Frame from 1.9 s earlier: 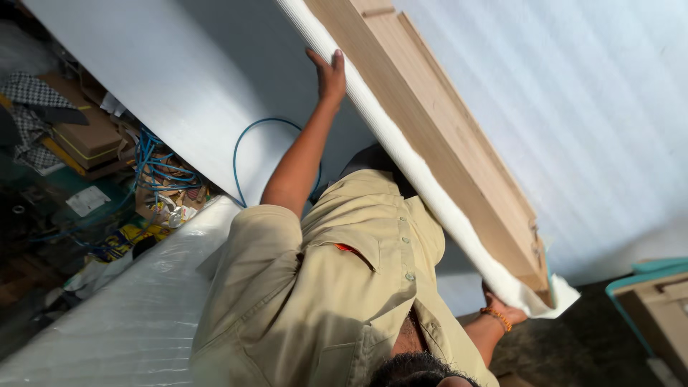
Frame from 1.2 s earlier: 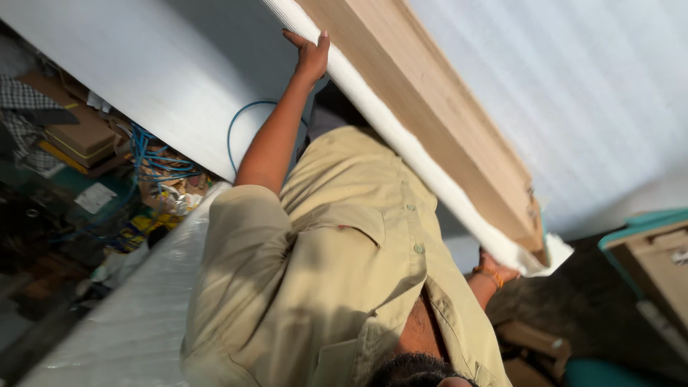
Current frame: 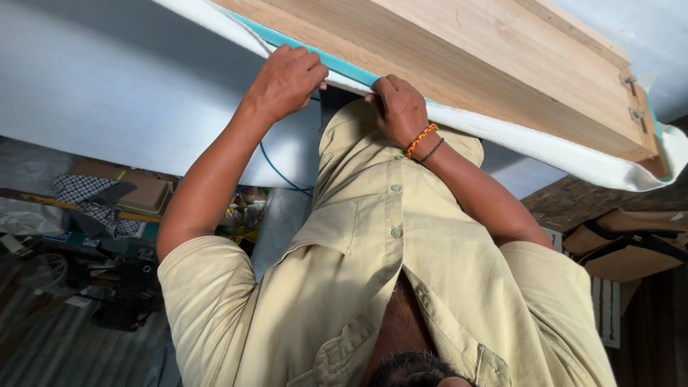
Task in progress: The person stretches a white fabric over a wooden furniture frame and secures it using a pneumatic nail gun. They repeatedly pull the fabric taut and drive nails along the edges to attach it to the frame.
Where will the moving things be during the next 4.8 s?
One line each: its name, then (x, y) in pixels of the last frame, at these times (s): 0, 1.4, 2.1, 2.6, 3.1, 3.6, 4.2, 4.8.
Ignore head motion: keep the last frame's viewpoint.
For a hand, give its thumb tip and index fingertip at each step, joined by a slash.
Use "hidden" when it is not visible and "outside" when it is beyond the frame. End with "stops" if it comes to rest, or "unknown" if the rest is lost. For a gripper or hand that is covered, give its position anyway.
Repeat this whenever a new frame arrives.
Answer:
white fabric: (353, 86) (336, 88) (331, 90) (318, 92) (314, 97) (283, 98) (298, 96) (302, 97)
left hand: (318, 80)/(317, 81) (312, 73)/(302, 65) (303, 61)/(296, 58) (297, 65)/(288, 62) (292, 66)/(285, 66) (249, 76)/(248, 72) (274, 66)/(266, 65) (308, 112)/(285, 73)
right hand: (368, 97)/(377, 93) (361, 91)/(369, 89) (362, 86)/(365, 84) (354, 97)/(345, 88) (350, 104)/(336, 91) (317, 105)/(315, 100) (333, 101)/(322, 89) (334, 101)/(322, 89)

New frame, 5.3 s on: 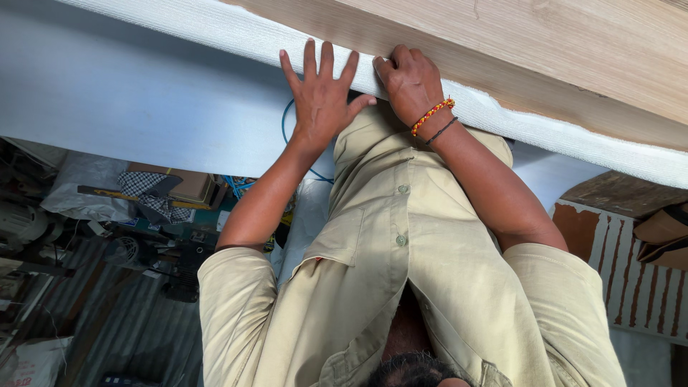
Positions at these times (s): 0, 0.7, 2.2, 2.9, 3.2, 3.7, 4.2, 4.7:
white fabric: (363, 73) (363, 78) (324, 62) (323, 112) (325, 113) (330, 85) (340, 78) (342, 74)
grey and red pneumatic nail gun: hidden hidden hidden hidden hidden (403, 191) (463, 175) (509, 161)
blue air hose: (285, 120) (285, 120) (285, 120) (449, 198) (435, 217) (408, 252) (487, 262) (511, 246)
left hand: (376, 98)/(351, 51) (359, 97)/(357, 54) (270, 73)/(276, 38) (275, 78)/(250, 40) (279, 80)/(255, 43) (275, 66)/(264, 43) (274, 74)/(281, 41) (279, 67)/(283, 40)
right hand: (389, 72)/(380, 61) (389, 79)/(379, 69) (503, 163)/(503, 165) (429, 169)/(432, 165) (410, 189)/(409, 184) (400, 224)/(397, 218) (453, 236)/(454, 232) (477, 215)/(479, 211)

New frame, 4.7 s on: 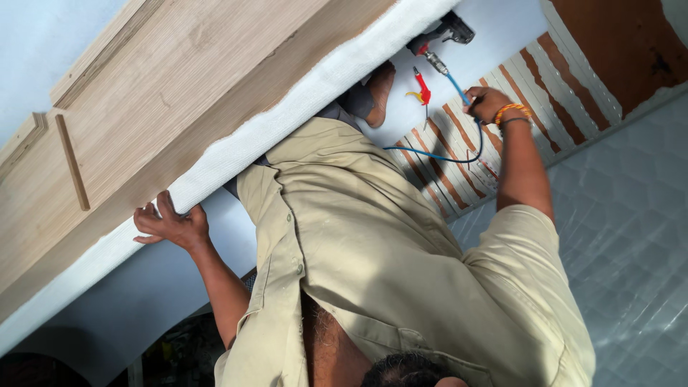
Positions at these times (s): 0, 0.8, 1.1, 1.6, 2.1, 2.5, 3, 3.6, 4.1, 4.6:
white fabric: (231, 154) (255, 180) (243, 158) (237, 122) (215, 132) (214, 130) (212, 136) (183, 161) stops
grey and red pneumatic nail gun: (441, 32) hidden hidden (415, 74) (133, 157) (150, 169) (146, 175) (140, 176) stops
blue air hose: (477, 145) hidden hidden outside (175, 325) (157, 343) (166, 338) (162, 337) stops
left hand: (189, 203)/(168, 192) (203, 209)/(183, 204) (220, 184)/(194, 171) (219, 155)/(193, 143) (210, 143)/(194, 133) (222, 150)/(209, 138) (217, 160)/(195, 139) (176, 180)/(148, 162) (173, 169)/(151, 154) (171, 167)/(145, 157)
right hand: (464, 110)/(464, 103) (356, 62)/(363, 52) (364, 45)/(372, 30) (423, 102)/(421, 77) (111, 154)/(139, 151) (141, 172)/(168, 173) (137, 178)/(166, 180) (136, 185)/(163, 181) stops

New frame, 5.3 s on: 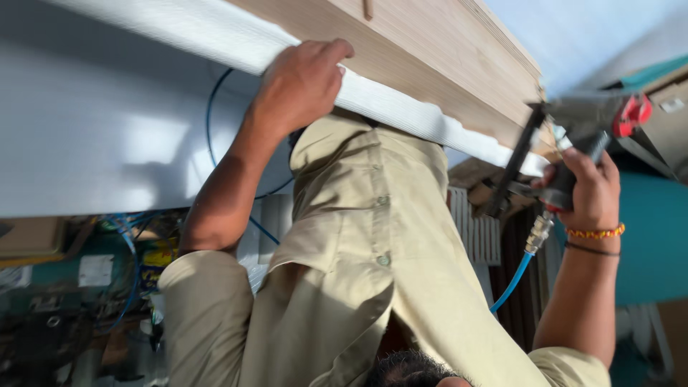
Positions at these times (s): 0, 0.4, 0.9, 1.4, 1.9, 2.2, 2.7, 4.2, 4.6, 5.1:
white fabric: (349, 91) (265, 34) outside outside outside outside outside hidden outside outside
grey and red pneumatic nail gun: (570, 140) (532, 127) (569, 60) (558, 59) (508, 71) (482, 53) outside outside outside outside
blue air hose: (513, 283) (491, 224) (526, 188) (496, 195) (461, 202) (440, 207) (405, 199) (259, 199) (170, 204) (108, 213)
left hand: (341, 68)/(345, 52) outside outside outside outside outside outside unknown
right hand: (571, 150)/(570, 152) (532, 131)/(534, 131) (547, 76)/(561, 71) (535, 75)/(549, 71) (474, 82)/(499, 80) (449, 77)/(479, 78) outside outside outside outside

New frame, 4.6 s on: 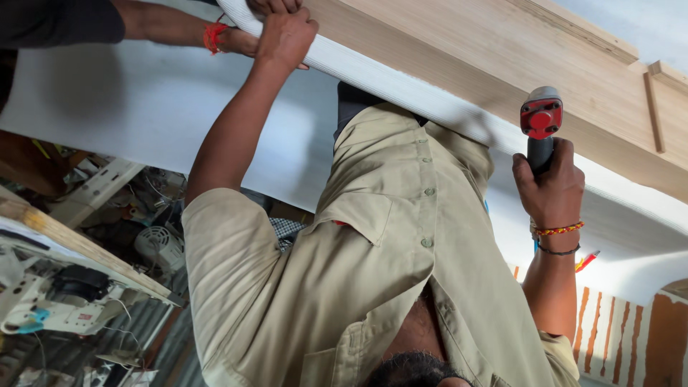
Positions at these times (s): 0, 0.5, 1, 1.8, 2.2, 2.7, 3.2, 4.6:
grey and red pneumatic nail gun: (541, 129) (493, 116) (490, 120) (482, 120) (478, 116) (477, 115) (478, 116) (468, 105)
blue air hose: (535, 247) (512, 246) (489, 244) (486, 225) (489, 228) (487, 223) (493, 228) (487, 214)
left hand: (304, 40)/(305, 33) (311, 42)/(316, 35) (318, 63)/(312, 34) (313, 54)/(312, 32) (309, 33)/(310, 32) (304, 36)/(310, 32) (315, 33)/(312, 31) (323, 32)/(317, 29)
right hand: (518, 157)/(546, 152) (476, 147)/(502, 136) (474, 149)/(501, 137) (469, 151)/(496, 137) (464, 147)/(492, 134) (465, 148)/(491, 133) (466, 149)/(493, 133) (455, 138)/(482, 121)

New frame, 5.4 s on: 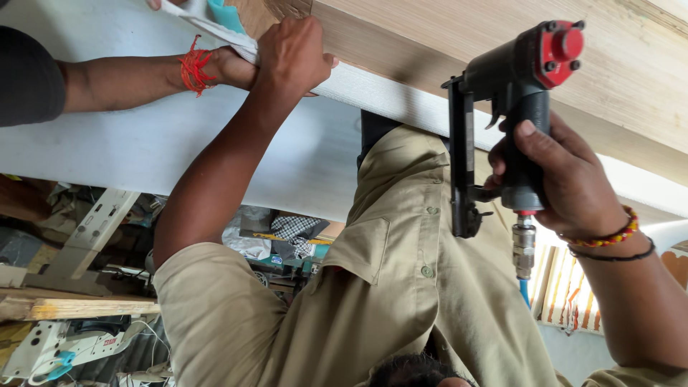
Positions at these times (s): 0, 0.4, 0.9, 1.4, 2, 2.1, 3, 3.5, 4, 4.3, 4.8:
white fabric: (414, 108) (399, 101) (365, 88) (363, 85) (358, 82) (360, 82) (416, 86) (415, 99) (407, 103) (401, 103) (372, 86)
grey and red pneumatic nail gun: (511, 108) (469, 93) (409, 83) (386, 62) (365, 73) (361, 71) (373, 68) (658, 114) (585, 158) (562, 152) (544, 129)
blue air hose: (525, 292) (498, 291) (450, 285) (428, 268) (403, 279) (403, 279) (417, 270) (563, 315) (517, 293) (501, 287) (499, 259)
left hand: (334, 58)/(310, 48) (335, 56)/(310, 49) (338, 54)/(320, 52) (336, 47)/(331, 51) (339, 47)/(337, 39) (343, 45)/(340, 38) (386, 20)/(383, 20) (353, 41)/(346, 37) (290, 47)/(277, 38) (265, 35)/(257, 36) outside
right hand: (525, 127)/(505, 127) (475, 103)/(463, 112) (418, 82)/(412, 100) (400, 46)/(389, 71) (373, 58)/(367, 81) (370, 56)/(364, 79) (379, 52)/(377, 75) outside/(659, 148) (617, 166)/(589, 177) (594, 167)/(570, 175) (578, 150)/(556, 154)

